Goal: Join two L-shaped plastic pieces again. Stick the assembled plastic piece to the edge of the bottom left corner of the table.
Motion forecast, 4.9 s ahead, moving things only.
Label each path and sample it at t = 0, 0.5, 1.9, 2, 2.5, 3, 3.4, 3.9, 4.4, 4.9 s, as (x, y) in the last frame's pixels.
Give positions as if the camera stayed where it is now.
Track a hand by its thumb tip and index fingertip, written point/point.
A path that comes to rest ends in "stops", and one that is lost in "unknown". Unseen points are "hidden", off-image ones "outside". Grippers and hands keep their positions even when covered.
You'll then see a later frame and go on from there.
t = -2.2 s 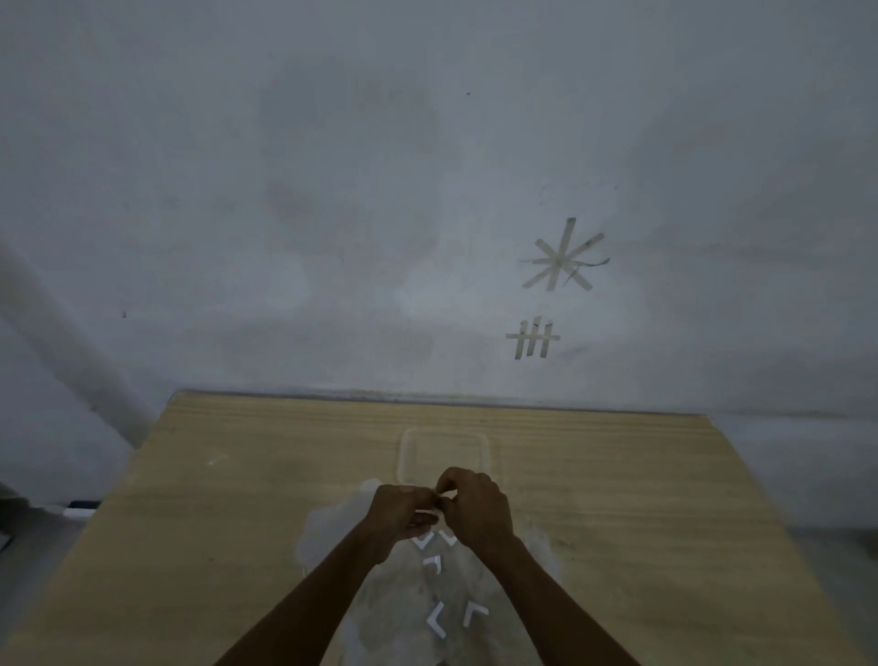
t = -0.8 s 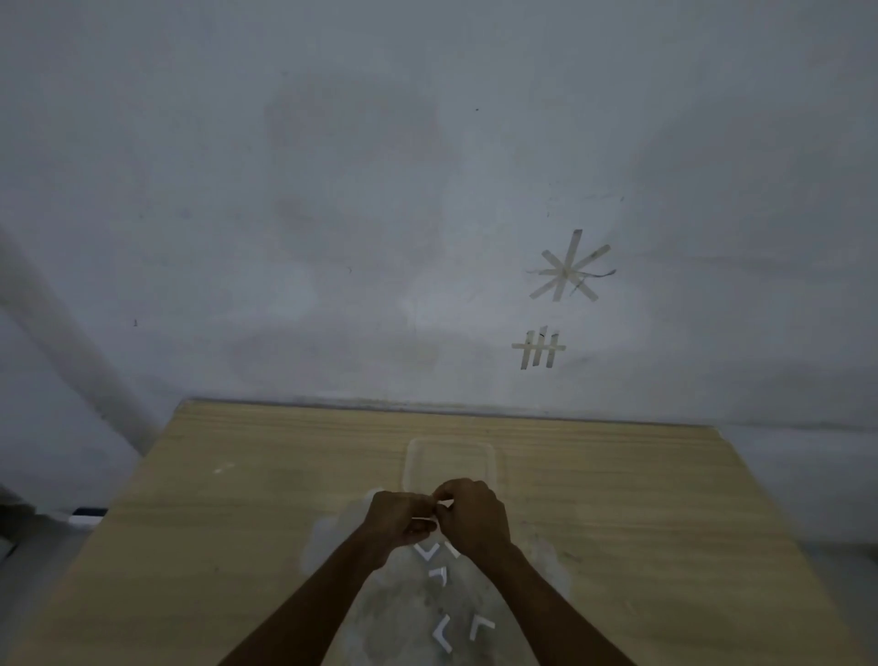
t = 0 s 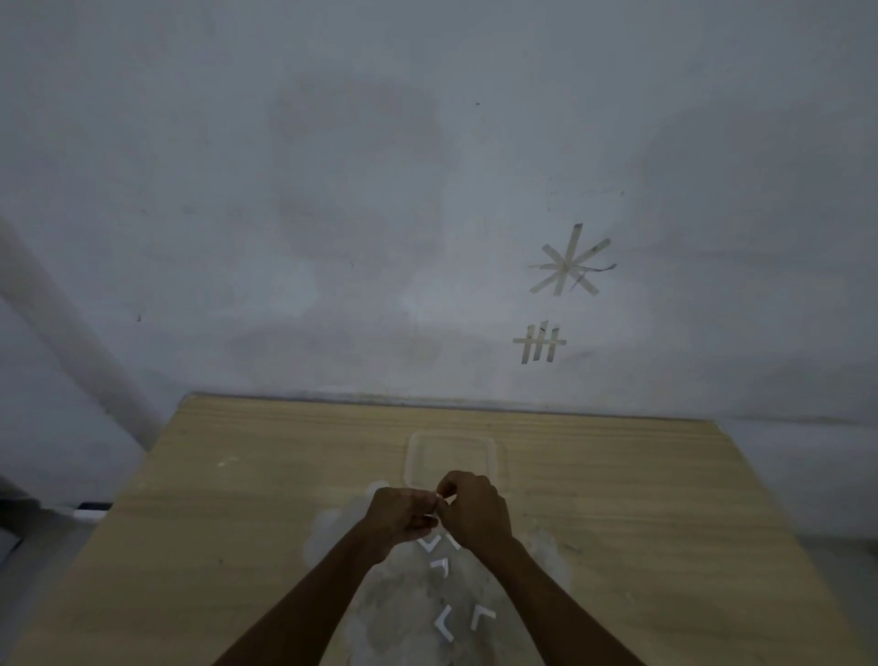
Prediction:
white L-shaped plastic piece: (447, 500) (446, 502) (447, 522) (465, 533) (490, 556) stops
clear plastic corner guard: hidden hidden hidden hidden hidden hidden hidden (362, 529) (322, 541) (229, 577)
left hand: (433, 503)/(438, 504) (425, 507)/(437, 504) (402, 518)/(412, 517) (403, 521)/(413, 520) (412, 537)/(421, 540) (417, 539)/(423, 541) (413, 525)/(420, 522) (350, 532)/(352, 521) (310, 538)/(316, 530) (220, 569)/(229, 561)
right hand: (437, 496)/(436, 493) (435, 495)/(432, 499) (457, 513)/(454, 519) (474, 527)/(471, 530) (507, 560)/(499, 558) (482, 566)/(486, 553) (403, 556)/(419, 534) (359, 543)/(366, 539) (323, 547)/(331, 545) (225, 585)/(240, 582)

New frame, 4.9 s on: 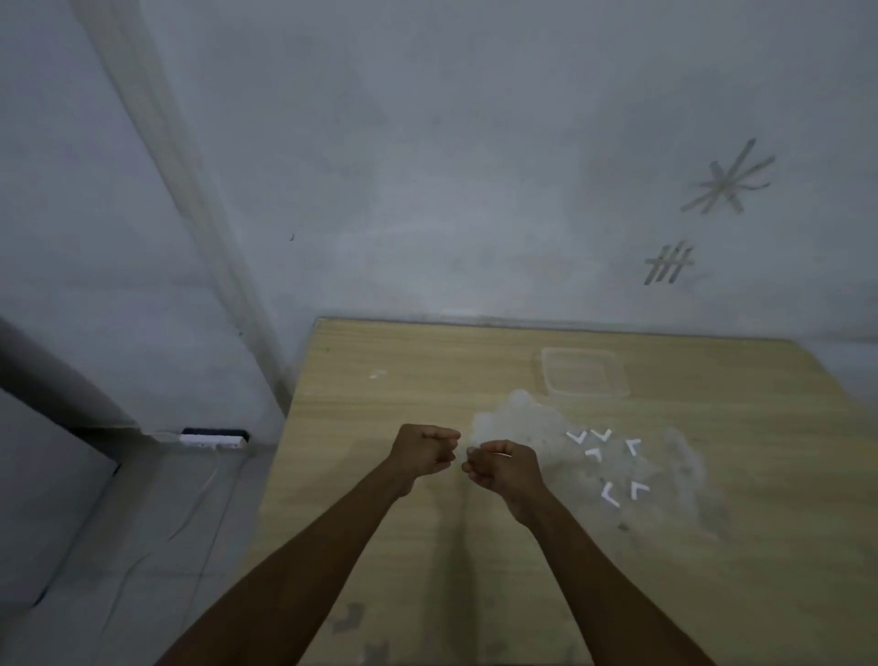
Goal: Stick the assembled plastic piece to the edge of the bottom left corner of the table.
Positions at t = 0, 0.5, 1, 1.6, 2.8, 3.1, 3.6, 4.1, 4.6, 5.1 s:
clear plastic corner guard: (465, 449) (429, 500) (381, 539) (272, 576) (190, 658) (199, 664) (204, 659) (209, 659) stops
left hand: (454, 444)/(460, 438) (421, 490)/(415, 486) (370, 530)/(370, 524) (266, 565)/(265, 560) (184, 654)/(199, 643) outside/(200, 644) (192, 663)/(205, 640) (199, 662)/(211, 638) (198, 659)/(211, 640) (203, 656)/(212, 639)
right hand: (466, 454)/(477, 452) (430, 499)/(444, 500) (386, 537)/(402, 537) (279, 577)/(290, 578) (185, 665)/outside outside (191, 663)/(215, 662) (193, 658)/(215, 660) (208, 665)/(222, 661) outside

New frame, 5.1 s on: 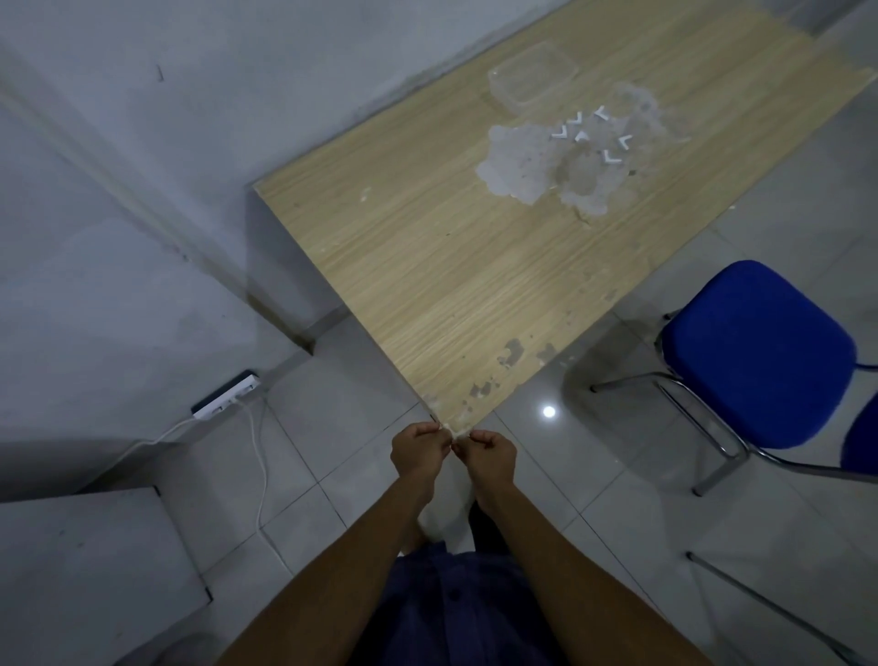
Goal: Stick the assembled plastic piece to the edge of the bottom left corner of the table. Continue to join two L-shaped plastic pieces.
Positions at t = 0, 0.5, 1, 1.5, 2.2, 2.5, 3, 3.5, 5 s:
left hand: (451, 437)/(444, 428) (461, 445)/(445, 430) (460, 439)/(444, 431) (449, 435)/(447, 433) (443, 308)/(422, 305) (528, 254)/(493, 247) (580, 196)/(552, 200) (574, 158)/(544, 158) (599, 153)/(582, 152)
right hand: (453, 445)/(461, 439) (458, 446)/(464, 439) (459, 434)/(458, 438) (470, 432)/(468, 437) (511, 303)/(530, 286) (554, 261)/(561, 225) (595, 204)/(594, 173) (599, 162)/(595, 136) (637, 129)/(615, 122)

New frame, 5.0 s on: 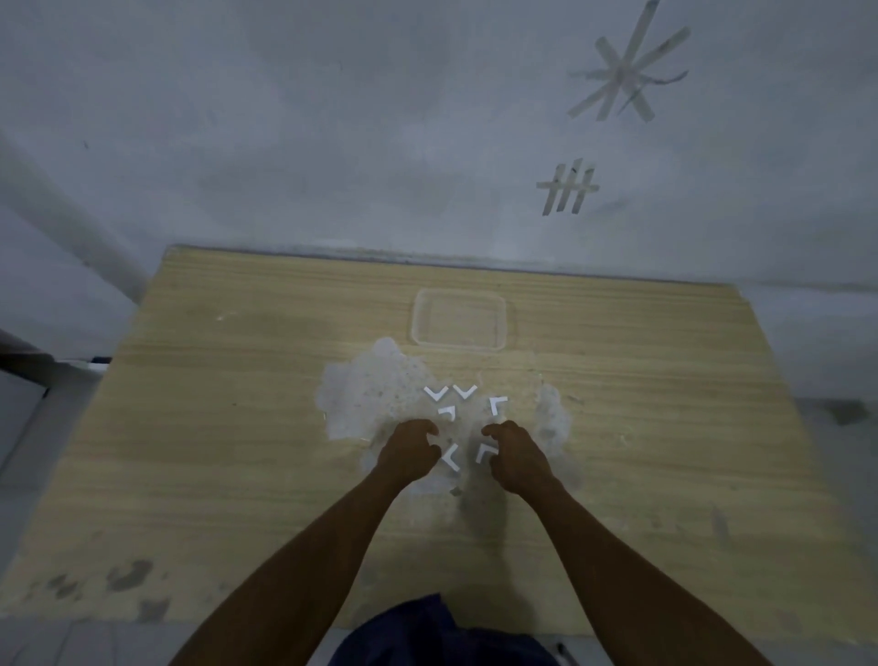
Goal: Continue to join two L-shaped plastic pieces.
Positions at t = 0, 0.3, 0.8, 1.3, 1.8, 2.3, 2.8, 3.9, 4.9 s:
white L-shaped plastic piece: (484, 450) (484, 450) (481, 454) (482, 445) (455, 393) (447, 379) stops
left hand: (434, 445)/(433, 428) (433, 440)/(432, 426) (438, 441)/(436, 431) (443, 440)/(441, 428) (449, 385)/(443, 374) (448, 370)/(444, 358) (451, 364)/(448, 360) (454, 368)/(456, 376) (454, 364)/(451, 358)
right hand: (492, 453)/(485, 426) (490, 451)/(479, 427) (488, 453)/(481, 436) (490, 443)/(485, 440) (466, 396)/(461, 397) (454, 387)/(448, 383) (458, 383)/(450, 378) (462, 395)/(446, 384) (458, 389)/(445, 379)

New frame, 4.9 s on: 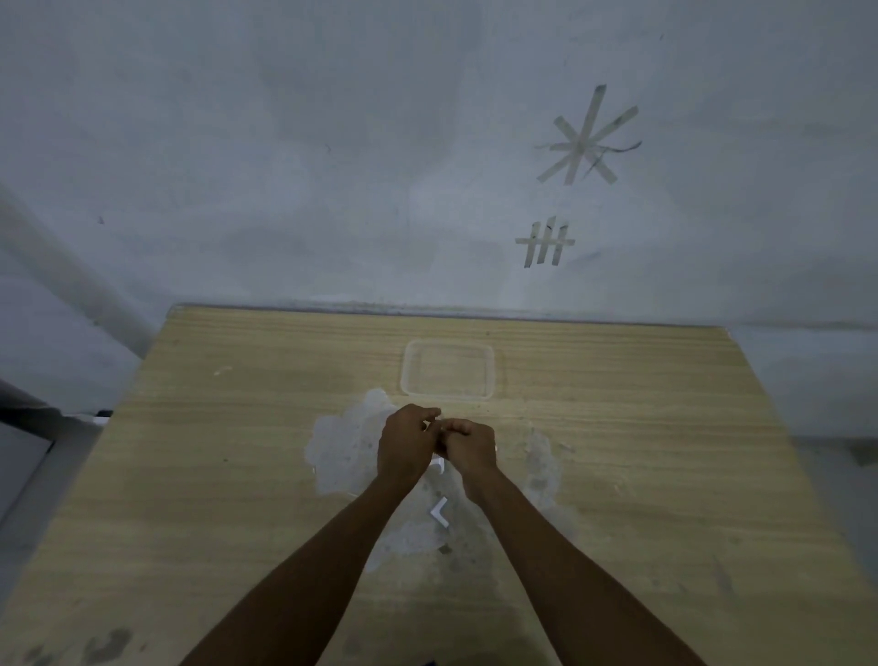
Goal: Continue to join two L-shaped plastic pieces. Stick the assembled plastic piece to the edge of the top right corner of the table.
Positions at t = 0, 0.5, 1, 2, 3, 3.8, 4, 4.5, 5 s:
white L-shaped plastic piece: (432, 426) (434, 423) (434, 411) (433, 416) hidden (426, 466) (424, 481) stops
clear plastic corner guard: hidden hidden hidden hidden (453, 427) (473, 429) (475, 427) (473, 432) (543, 426)
left hand: (438, 415)/(437, 409) (437, 413)/(437, 407) (440, 407)/(443, 401) (445, 415)/(447, 417) (432, 416)/(435, 419) (419, 461)/(417, 468) (423, 469)/(412, 473) (451, 424)/(448, 447) (535, 422)/(540, 418)
right hand: (443, 440)/(428, 430) (445, 437)/(430, 426) (446, 424)/(436, 419) (441, 427)/(439, 424) (457, 432)/(455, 432) (474, 440)/(472, 436) (476, 437)/(474, 434) (482, 432)/(476, 430) (544, 427)/(543, 421)

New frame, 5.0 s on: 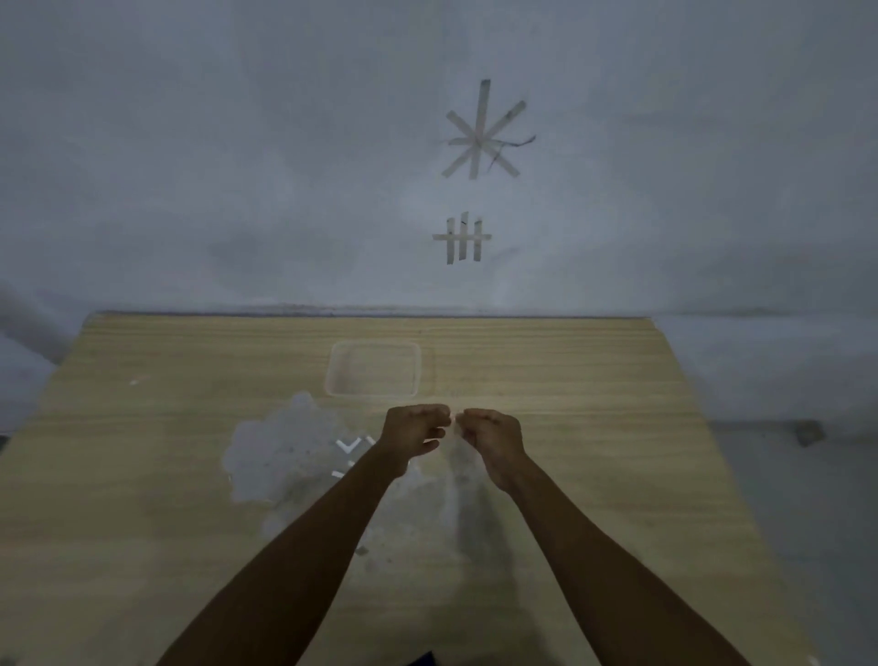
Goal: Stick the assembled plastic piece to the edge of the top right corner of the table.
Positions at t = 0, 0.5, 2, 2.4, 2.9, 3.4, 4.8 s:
clear plastic corner guard: (456, 420) (520, 426) (698, 349) (681, 338) (664, 328) (662, 318) (658, 315)
left hand: (446, 417)/(450, 412) (517, 416)/(519, 408) (689, 339)/(686, 344) (674, 328)/(673, 333) (660, 325)/(659, 321) (655, 314)/(658, 318) (654, 306)/(650, 320)
right hand: (457, 421)/(458, 415) (523, 428)/(523, 422) (702, 349)/(705, 355) (686, 337)/(689, 342) (671, 328)/(666, 332) (670, 322)/(664, 324) (660, 315)/(659, 339)

